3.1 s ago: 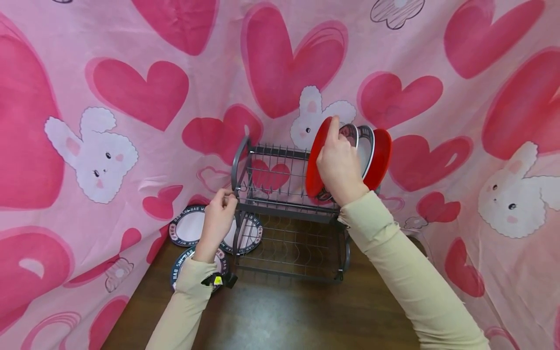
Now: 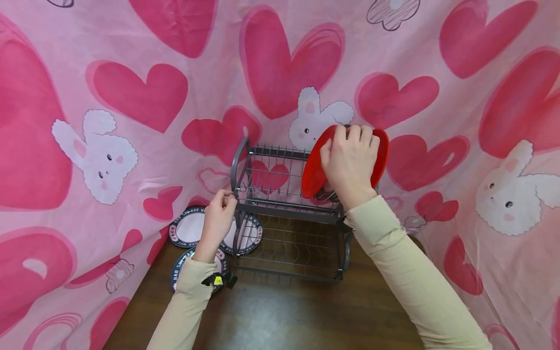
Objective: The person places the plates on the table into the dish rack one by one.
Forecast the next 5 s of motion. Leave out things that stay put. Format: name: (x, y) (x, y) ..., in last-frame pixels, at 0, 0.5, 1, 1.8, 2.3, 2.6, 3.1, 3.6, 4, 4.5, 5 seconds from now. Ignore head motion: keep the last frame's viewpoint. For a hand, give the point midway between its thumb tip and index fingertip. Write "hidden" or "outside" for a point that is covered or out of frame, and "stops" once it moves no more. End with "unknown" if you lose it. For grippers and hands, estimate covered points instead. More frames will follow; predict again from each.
left hand: (232, 196) (232, 196) (233, 196) (232, 198) (232, 198) (233, 197) (226, 205) (208, 227) (189, 246) (175, 259) (167, 270)
right hand: (338, 134) (348, 153) (361, 181) (379, 212) (380, 219) (376, 211) stops

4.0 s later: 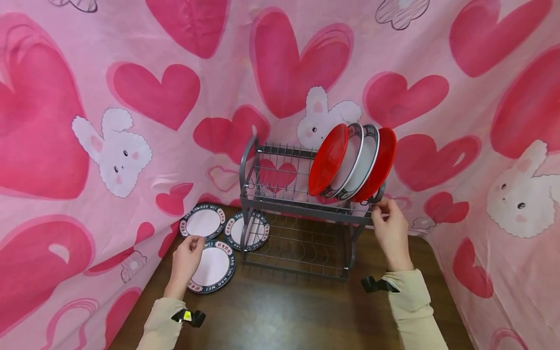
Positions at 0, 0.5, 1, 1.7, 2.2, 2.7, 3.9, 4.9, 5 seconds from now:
white plate with blue lettered rim: (209, 266) (209, 266) (209, 266) (209, 266) (209, 266) (208, 264) (201, 251) (202, 237) (201, 236)
left hand: (199, 240) (185, 252) (177, 263) (177, 272) (179, 276) (180, 272) (172, 260) (171, 247) (170, 245)

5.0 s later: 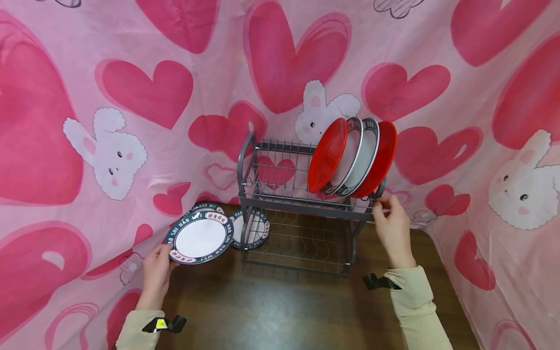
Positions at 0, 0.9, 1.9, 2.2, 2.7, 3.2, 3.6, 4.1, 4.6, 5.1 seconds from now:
white plate with blue lettered rim: (200, 237) (196, 231) (186, 222) (189, 222) (199, 219) (213, 214) (221, 213) (233, 211) (245, 209) (257, 208)
left hand: (169, 246) (162, 238) (145, 226) (146, 225) (155, 216) (169, 210) (178, 207) (191, 205) (204, 203) (217, 204)
right hand: (380, 202) (380, 203) (381, 204) (380, 204) (380, 204) (381, 204) (392, 202) (372, 198) (337, 199) (315, 200)

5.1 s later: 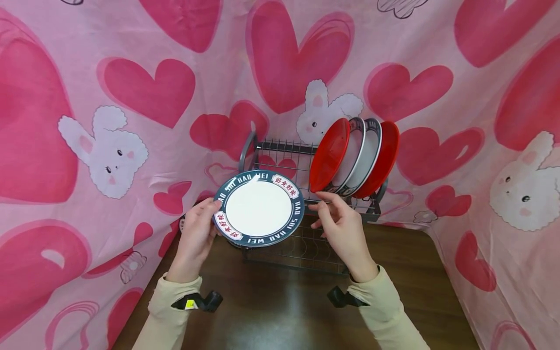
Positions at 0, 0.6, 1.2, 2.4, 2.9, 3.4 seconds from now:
white plate with blue lettered rim: (258, 208) (271, 210) (279, 206) (299, 192) (308, 175) (314, 156)
left hand: (219, 204) (234, 205) (243, 205) (239, 191) stops
right hand: (317, 200) (311, 196) (317, 190) (335, 170) (338, 153) (341, 130)

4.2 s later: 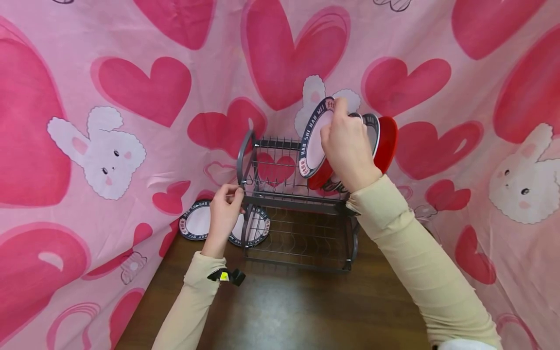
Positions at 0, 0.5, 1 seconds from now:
white plate with blue lettered rim: (318, 139) (312, 142) (309, 150)
right hand: (334, 114) (323, 114) (319, 117)

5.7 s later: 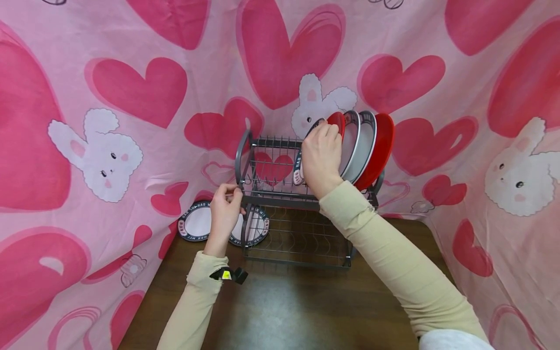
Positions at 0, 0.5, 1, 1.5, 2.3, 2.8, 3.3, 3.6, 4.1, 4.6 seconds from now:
right hand: (319, 130) (309, 133) (303, 145) (309, 174) (314, 199) (326, 205) (349, 205) (368, 204) (387, 200) (382, 197)

